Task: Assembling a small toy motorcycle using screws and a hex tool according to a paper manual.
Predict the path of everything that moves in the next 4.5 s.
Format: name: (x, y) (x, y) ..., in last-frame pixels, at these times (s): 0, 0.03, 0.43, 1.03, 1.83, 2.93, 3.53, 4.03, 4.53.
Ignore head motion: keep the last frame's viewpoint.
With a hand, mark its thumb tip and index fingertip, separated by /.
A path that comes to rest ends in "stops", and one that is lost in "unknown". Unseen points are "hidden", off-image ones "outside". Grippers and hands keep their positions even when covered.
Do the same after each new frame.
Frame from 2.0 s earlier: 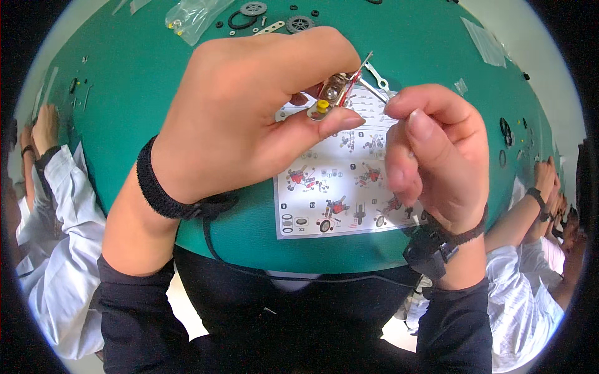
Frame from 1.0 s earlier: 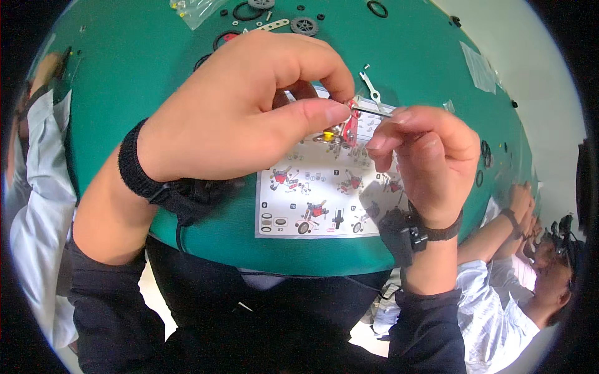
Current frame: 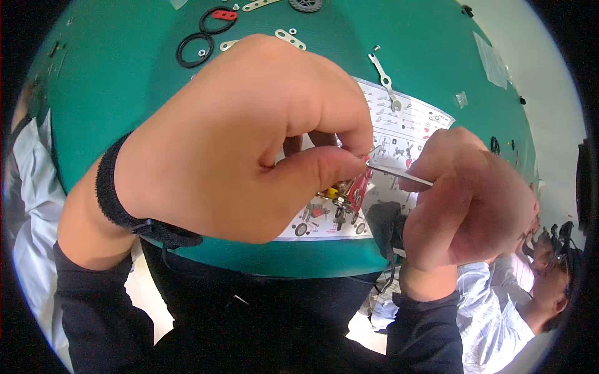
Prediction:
red and silver toy motorcycle frame: (351, 189) (351, 187) (348, 161) (344, 162) (339, 194) (334, 172) (342, 91) (363, 76) (372, 79)
silver L-shaped hex key: (406, 176) (405, 172) (396, 153) (398, 144) (399, 156) (382, 140) (354, 123) (360, 119) (372, 127)
left hand: (320, 167)/(325, 156) (319, 167)/(325, 154) (318, 146)/(326, 133) (345, 138)/(342, 121) (365, 181)/(349, 162) (347, 149)/(336, 137) (335, 96)/(345, 76) (302, 27)/(265, 42) (272, 360)/(262, 307)
right hand: (459, 185)/(456, 131) (457, 180)/(454, 127) (452, 139)/(437, 102) (452, 108)/(414, 126) (441, 158)/(431, 129) (413, 135)/(419, 159) (368, 141)/(354, 137) (356, 135)/(351, 124) (361, 148)/(361, 136)

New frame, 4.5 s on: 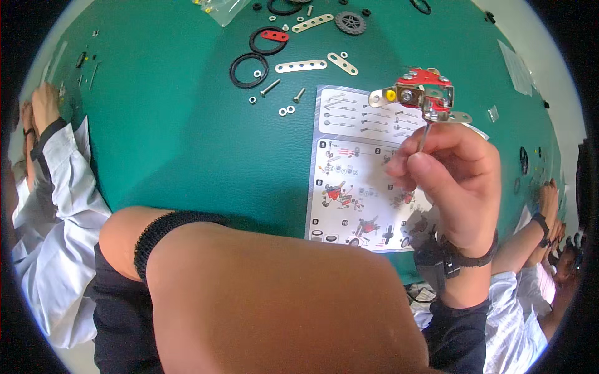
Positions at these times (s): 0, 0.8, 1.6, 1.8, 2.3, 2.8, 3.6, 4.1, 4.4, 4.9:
red and silver toy motorcycle frame: (423, 92) (428, 89) (439, 82) (459, 65) (415, 85) (440, 81) (436, 109) (437, 105) (431, 93) (426, 110)
silver L-shaped hex key: (424, 138) (429, 137) (429, 141) (452, 128) (412, 133) (423, 124) (411, 161) stops
left hand: (334, 366)/(325, 315) (322, 307)/(289, 260) unknown
right hand: (414, 159)/(414, 147) (419, 156)/(419, 142) (428, 167)/(418, 146) (449, 159)/(436, 133) (414, 150)/(404, 132) (429, 141)/(423, 123) (455, 143)/(457, 125) (455, 108)/(453, 122) (462, 104)/(440, 103) (461, 106)/(441, 99)

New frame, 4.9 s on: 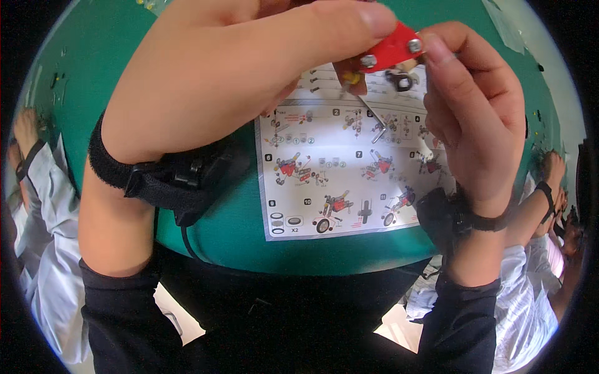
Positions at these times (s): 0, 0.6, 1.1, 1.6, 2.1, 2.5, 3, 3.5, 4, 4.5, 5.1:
red and silver toy motorcycle frame: (390, 51) (394, 26) (381, 37) (406, 20) (394, 43) (400, 25) (386, 16) (319, 48) (333, 52) (350, 78) (368, 94)
left hand: (425, 1)/(402, 27) outside/(378, 18) (387, 2)/(385, 18) outside (413, 48)/(403, 24) outside outside (366, 58)/(363, 34) (378, 40)/(369, 44) (382, 28)/(378, 40) (383, 23)/(376, 41)
right hand: (438, 45)/(413, 42) (419, 53)/(395, 71) (416, 61)/(361, 69) (421, 44)/(360, 43) (435, 108)/(351, 81) (442, 80)/(367, 90) (427, 55)/(369, 73) (363, 107)/(344, 97) (400, 80)/(386, 97) (422, 77)/(402, 87) (445, 97)/(422, 100)

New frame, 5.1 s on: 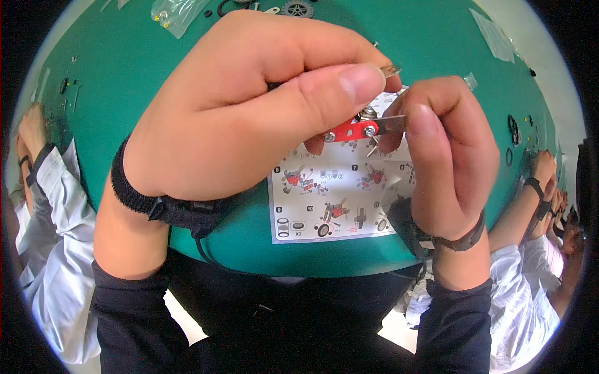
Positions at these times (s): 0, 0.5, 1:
red and silver toy motorcycle frame: (354, 117) (351, 109) (366, 119)
left hand: (360, 64)/(361, 70) (446, 86)/(397, 50) (393, 69)/(383, 86)
right hand: (417, 114)/(400, 118) (425, 145)/(421, 126) (371, 155)/(413, 116)

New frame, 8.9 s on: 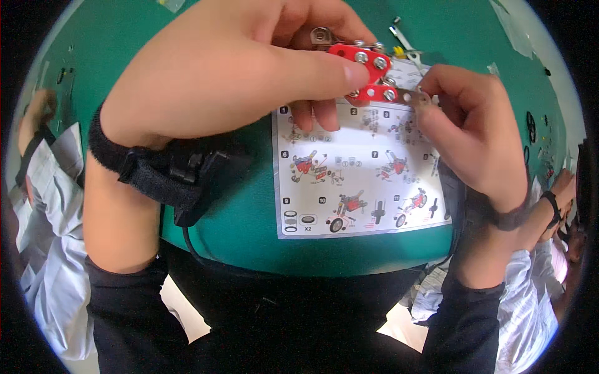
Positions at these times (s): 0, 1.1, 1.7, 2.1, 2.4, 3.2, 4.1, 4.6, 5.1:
red and silver toy motorcycle frame: (367, 71) (408, 49) (414, 50) (416, 36) (432, 42) (437, 99) (444, 106) (471, 133) (469, 140)
right hand: (425, 112)/(427, 101) (449, 64)/(456, 84) (448, 66)/(454, 86) (467, 58)/(463, 56) (494, 87)/(488, 67) (437, 122)/(461, 75) (428, 128)/(458, 73) (428, 160)/(483, 103) (434, 174)/(481, 97)

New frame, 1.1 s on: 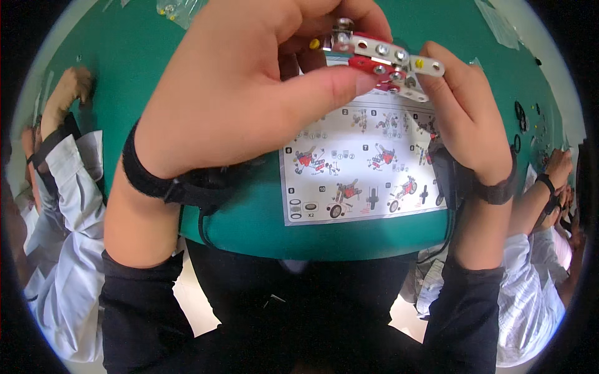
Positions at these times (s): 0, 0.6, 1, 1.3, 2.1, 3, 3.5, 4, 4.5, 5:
red and silver toy motorcycle frame: (377, 60) (383, 60) (386, 47) (395, 52) (401, 98) (403, 102) (424, 119) (421, 125) (408, 115) (408, 121)
left hand: (384, 79)/(383, 35) (401, 77)/(391, 43) (345, 56)/(371, 16) (335, 58)/(380, 18) (341, 96)/(378, 42) (353, 145)/(364, 50) (367, 152)/(369, 61) (362, 181)/(382, 73) (356, 161)/(390, 61) (356, 145)/(373, 65)
right hand: (423, 65)/(433, 82) (423, 68)/(432, 84) (439, 58)/(435, 57) (459, 81)/(455, 64) (409, 117)/(421, 75) (401, 123)/(418, 74) (401, 148)/(440, 95) (406, 158)/(437, 91) (394, 148)/(441, 82) (397, 167)/(432, 84)

